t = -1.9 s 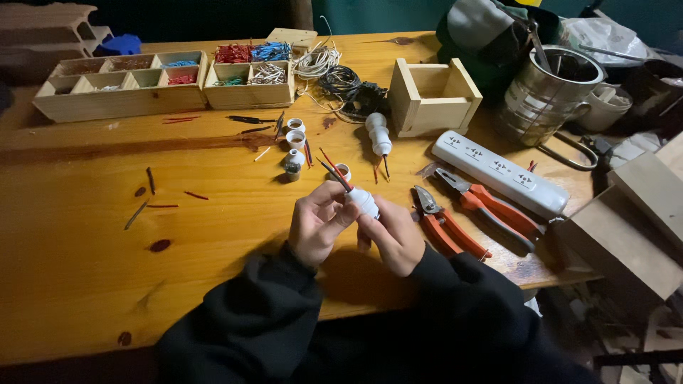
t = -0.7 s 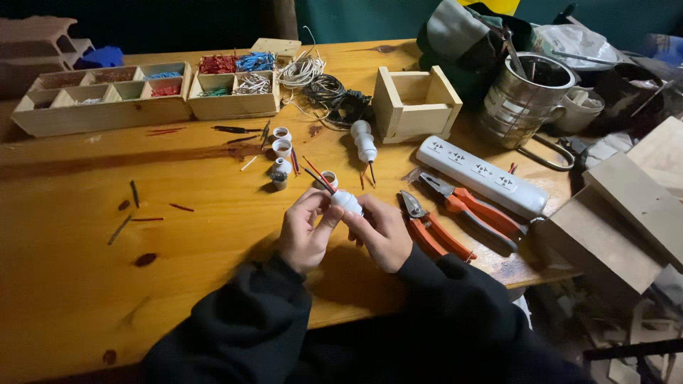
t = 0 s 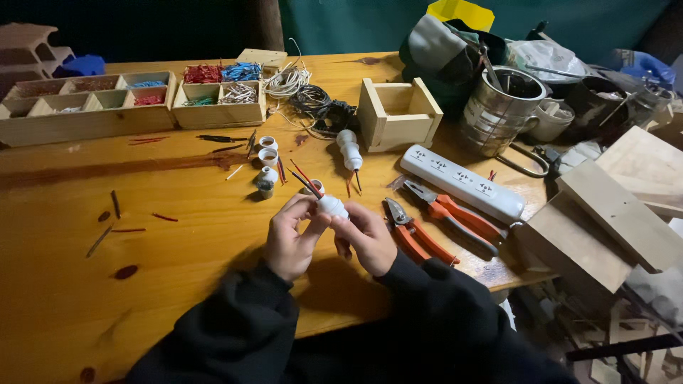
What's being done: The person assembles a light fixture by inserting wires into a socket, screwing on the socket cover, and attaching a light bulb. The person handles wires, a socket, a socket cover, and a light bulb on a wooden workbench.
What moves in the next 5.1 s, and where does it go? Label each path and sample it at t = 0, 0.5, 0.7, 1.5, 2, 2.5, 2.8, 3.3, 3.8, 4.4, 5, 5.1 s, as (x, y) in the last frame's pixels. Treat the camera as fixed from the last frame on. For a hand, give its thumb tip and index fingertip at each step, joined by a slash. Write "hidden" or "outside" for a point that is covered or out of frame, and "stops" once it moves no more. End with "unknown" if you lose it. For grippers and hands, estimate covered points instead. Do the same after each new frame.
white lamp socket with red and black wires: (332, 207) (330, 202) (325, 204) (271, 195) (290, 196) (291, 194) stops
white socket cover ring: (316, 188) (316, 188) (316, 188) (316, 188) (319, 180) (323, 171) (323, 180) (323, 196) (327, 196) (328, 195) (314, 187) (313, 188)
left hand: (329, 213)/(329, 207) (324, 204)/(320, 192) (330, 203)/(325, 192) (254, 181)/(274, 182) (290, 192)/(291, 188) (277, 186)/(291, 180) (285, 188)/(287, 180) (295, 190)/(291, 180) (293, 192)/(291, 182) (292, 190)/(290, 182) (298, 192)/(294, 182) (298, 192)/(293, 181)
right hand: (334, 218)/(330, 224) (326, 214)/(330, 198) (323, 219)/(329, 200) (323, 222)/(321, 210) (324, 213)/(315, 190) (325, 174)/(321, 163) (329, 189)/(324, 183) (306, 197)/(303, 185) (311, 206)/(313, 191) (309, 203)/(310, 189) (313, 193)/(317, 191) (312, 197)/(318, 193)

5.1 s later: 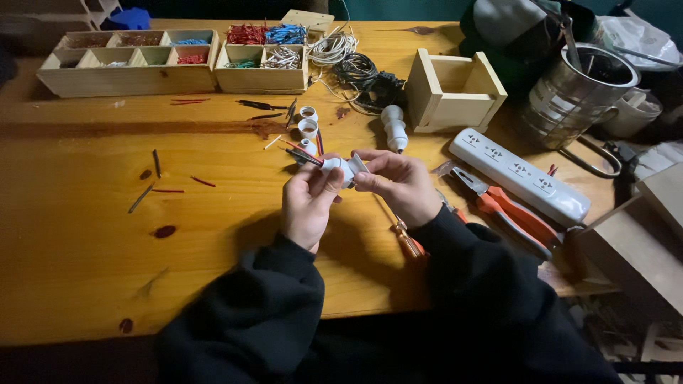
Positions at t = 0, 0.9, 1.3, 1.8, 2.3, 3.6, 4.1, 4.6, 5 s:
right hand: (355, 176)/(361, 172) (351, 188)/(359, 151) (362, 167)/(357, 160) (348, 191)/(357, 158) (360, 169)/(358, 156) (346, 187)/(356, 146) (357, 175)/(360, 156) (350, 183)/(361, 158) (348, 188)/(358, 164)

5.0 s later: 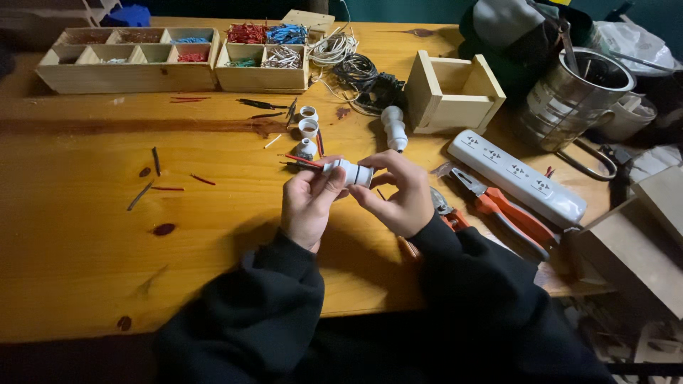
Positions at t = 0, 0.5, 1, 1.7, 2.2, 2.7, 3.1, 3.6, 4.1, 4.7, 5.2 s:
white socket cover ring: (364, 176) (364, 179) (365, 180) (364, 179) (364, 179) (361, 181) (363, 176) (361, 182) (359, 184) stops
left hand: (343, 169)/(339, 157) (346, 170)/(337, 158) (351, 172)/(343, 160) (347, 171)/(342, 164) (347, 168)/(343, 164) (351, 170)/(348, 170) (349, 172)/(342, 173) (354, 170)/(346, 170) (349, 172)/(341, 174) (340, 171)/(330, 185) (341, 168)/(336, 189)

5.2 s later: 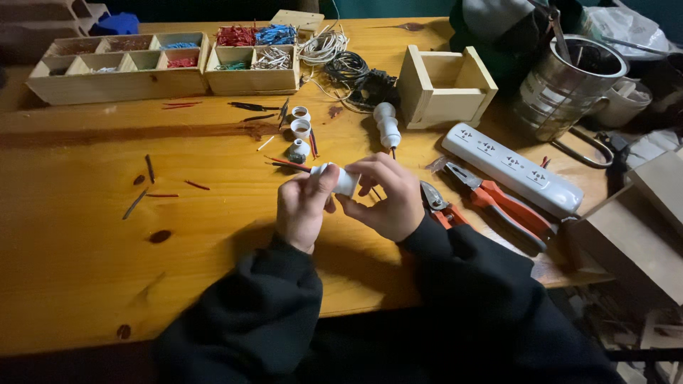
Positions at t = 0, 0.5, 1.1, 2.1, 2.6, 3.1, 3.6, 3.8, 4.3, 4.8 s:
right hand: (343, 191)/(348, 170) (341, 192)/(349, 169) (340, 191)/(352, 169) (343, 184)/(353, 165) (344, 187)/(352, 166) (337, 192)/(347, 167) (345, 181)/(355, 169) (336, 193)/(351, 168) (351, 175)/(358, 166) (348, 180)/(352, 166)

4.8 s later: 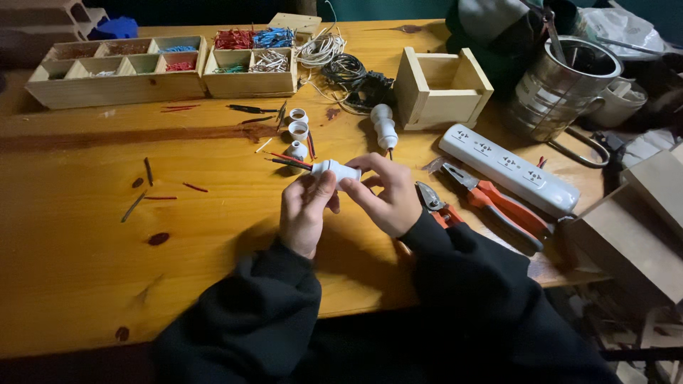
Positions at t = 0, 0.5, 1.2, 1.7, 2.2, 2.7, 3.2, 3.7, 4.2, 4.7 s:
white lamp socket with red and black wires: (330, 172) (329, 172) (328, 174) (327, 175) (330, 174) (307, 162) (295, 165) (298, 166) (336, 152) (347, 142)
white socket cover ring: (350, 176) (349, 177) (349, 178) (347, 181) (350, 179) (323, 161) (312, 164) (315, 165) (352, 155) (363, 145)
left hand: (332, 172)/(335, 190) (332, 173)/(333, 192) (340, 169)/(338, 184) (336, 173)/(333, 174) (339, 176)/(336, 175) (298, 158)/(313, 167) (279, 158)/(303, 161) (285, 158)/(306, 163) (331, 143)/(342, 160) (339, 136)/(352, 155)
right hand: (344, 180)/(348, 167) (337, 192)/(349, 166) (340, 191)/(346, 168) (335, 196)/(339, 172) (337, 194)/(339, 171) (339, 191)/(344, 163) (367, 136)/(373, 120) (378, 130)/(380, 117) (424, 103)/(428, 92) (420, 102)/(415, 92)

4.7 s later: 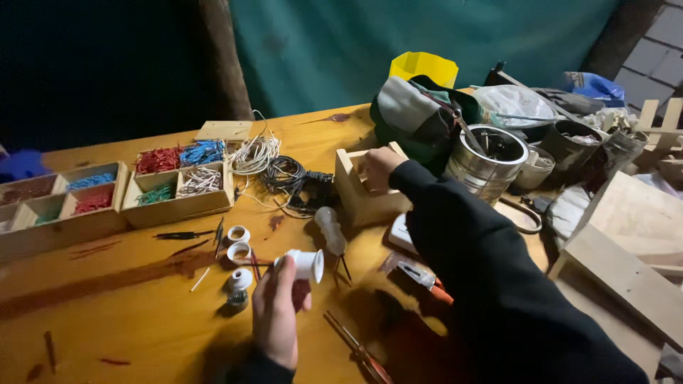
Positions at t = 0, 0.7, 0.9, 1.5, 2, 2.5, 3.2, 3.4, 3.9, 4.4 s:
white lamp socket with red and black wires: (297, 265) (288, 261) (287, 261) (286, 263) (264, 280) (269, 286) (273, 296) (272, 296) stops
white socket cover ring: (314, 266) (305, 262) (305, 262) (305, 264) (282, 281) (288, 287) (293, 297) (292, 297) (286, 291) (286, 295)
white light bulb: hidden hidden hidden (382, 179) (339, 282) (321, 296) (323, 312) (321, 306) (317, 305) (316, 310)
left hand: (287, 261)/(304, 277) (279, 256)/(298, 272) (278, 257)/(296, 277) (273, 257)/(298, 275) (250, 275)/(270, 271) (266, 288)/(279, 284) (274, 293)/(285, 283) (272, 294)/(283, 284) (264, 290)/(273, 280) (262, 289)/(274, 280)
right hand: (367, 186)/(361, 176) (373, 173)/(364, 174) (374, 176)/(378, 179) (367, 185)/(366, 172) (312, 293)/(310, 267) (296, 302)/(302, 284) (301, 320)/(292, 284) (308, 289)/(288, 279) (305, 319)/(289, 269) (314, 335)/(288, 283)

